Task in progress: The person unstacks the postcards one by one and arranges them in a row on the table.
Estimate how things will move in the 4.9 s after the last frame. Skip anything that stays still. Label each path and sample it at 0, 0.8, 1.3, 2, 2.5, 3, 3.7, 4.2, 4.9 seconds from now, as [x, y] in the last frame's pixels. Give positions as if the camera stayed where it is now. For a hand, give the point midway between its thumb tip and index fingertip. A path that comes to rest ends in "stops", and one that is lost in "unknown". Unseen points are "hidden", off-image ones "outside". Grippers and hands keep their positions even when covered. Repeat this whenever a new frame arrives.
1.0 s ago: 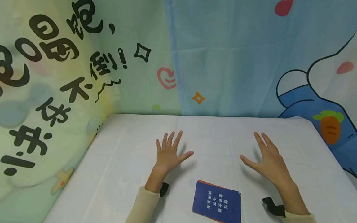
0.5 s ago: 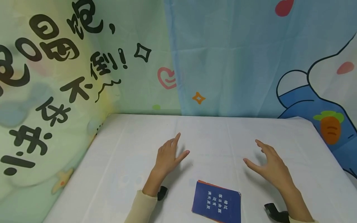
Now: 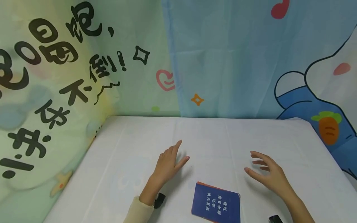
blue postcard with four short lines of white text: [216, 204] [216, 204] [216, 204] [216, 204] [216, 202] [215, 199] [216, 197] [216, 192] [221, 183]
left hand: [191, 148] [193, 160] [201, 184] [203, 196] [202, 195] [202, 193] [201, 191] [202, 185] [208, 181]
right hand: [252, 158] [245, 176] [240, 185] [239, 192] [239, 192] [240, 191] [242, 188] [243, 182] [250, 170]

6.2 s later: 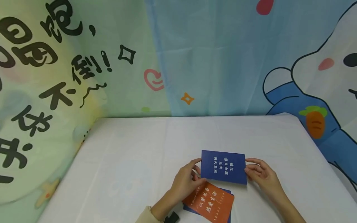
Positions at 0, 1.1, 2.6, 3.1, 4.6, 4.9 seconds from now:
blue postcard with four short lines of white text: [224, 167] [234, 158] [253, 150] stops
left hand: [210, 166] [220, 158] [236, 151] stops
right hand: [251, 162] [257, 162] [277, 155] stops

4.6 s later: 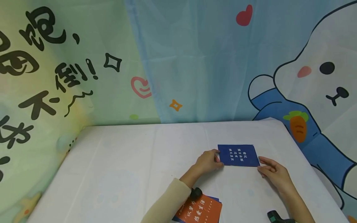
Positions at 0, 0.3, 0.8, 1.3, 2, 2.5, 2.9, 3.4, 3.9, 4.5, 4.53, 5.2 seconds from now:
orange postcard with white text: [199, 210] [199, 210] [199, 210] [199, 210] [199, 210] [199, 210] [199, 210] [199, 210] [196, 205] [196, 202] [195, 202] [196, 199]
left hand: [226, 157] [226, 155] [222, 155] [217, 156] [207, 162] [196, 171] [189, 180] [185, 197] [187, 198] [186, 193] [186, 193] [188, 190]
right hand: [263, 159] [263, 158] [260, 160] [252, 164] [238, 170] [227, 183] [223, 191] [220, 199] [219, 198] [220, 195] [220, 195] [221, 188]

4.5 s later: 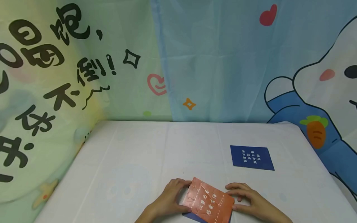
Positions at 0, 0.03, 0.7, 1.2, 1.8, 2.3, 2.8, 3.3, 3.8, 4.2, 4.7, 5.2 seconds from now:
orange postcard with white text: [209, 201] [209, 201] [210, 198] [210, 195] [209, 186] [211, 178] [215, 171] [218, 164] [215, 160] [214, 155] stops
left hand: [198, 192] [198, 192] [200, 189] [199, 188] [199, 182] [201, 175] [205, 169] [208, 163] [206, 158] [206, 155] stops
right hand: [233, 196] [233, 196] [234, 190] [237, 187] [238, 178] [236, 175] [239, 167] [241, 160] [238, 159] [234, 157] [235, 159] [235, 160]

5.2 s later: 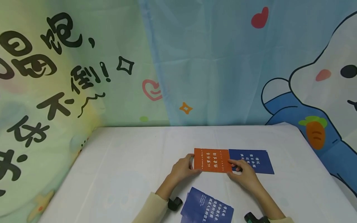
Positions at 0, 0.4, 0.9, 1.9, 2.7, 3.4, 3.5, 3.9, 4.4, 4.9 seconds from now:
left hand: [204, 160] [203, 161] [202, 160] [196, 176] [194, 203] [195, 201] [196, 201] [195, 201] [195, 199] [194, 197]
right hand: [233, 164] [233, 165] [233, 167] [232, 185] [231, 203] [232, 204] [232, 204] [232, 202] [232, 198] [232, 192]

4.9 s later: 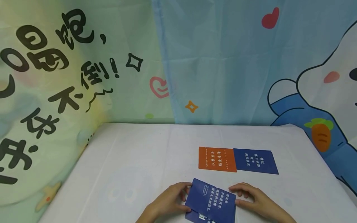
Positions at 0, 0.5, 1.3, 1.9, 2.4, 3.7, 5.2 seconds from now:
blue postcard with long lines of white text: [211, 201] [210, 197] [202, 188] [194, 179] [188, 172] [182, 156] [181, 156]
left hand: [199, 194] [198, 190] [191, 184] [184, 179] [179, 174] [173, 158] [172, 159]
right hand: [237, 191] [237, 186] [229, 177] [218, 173] [209, 170] [204, 160] [203, 169]

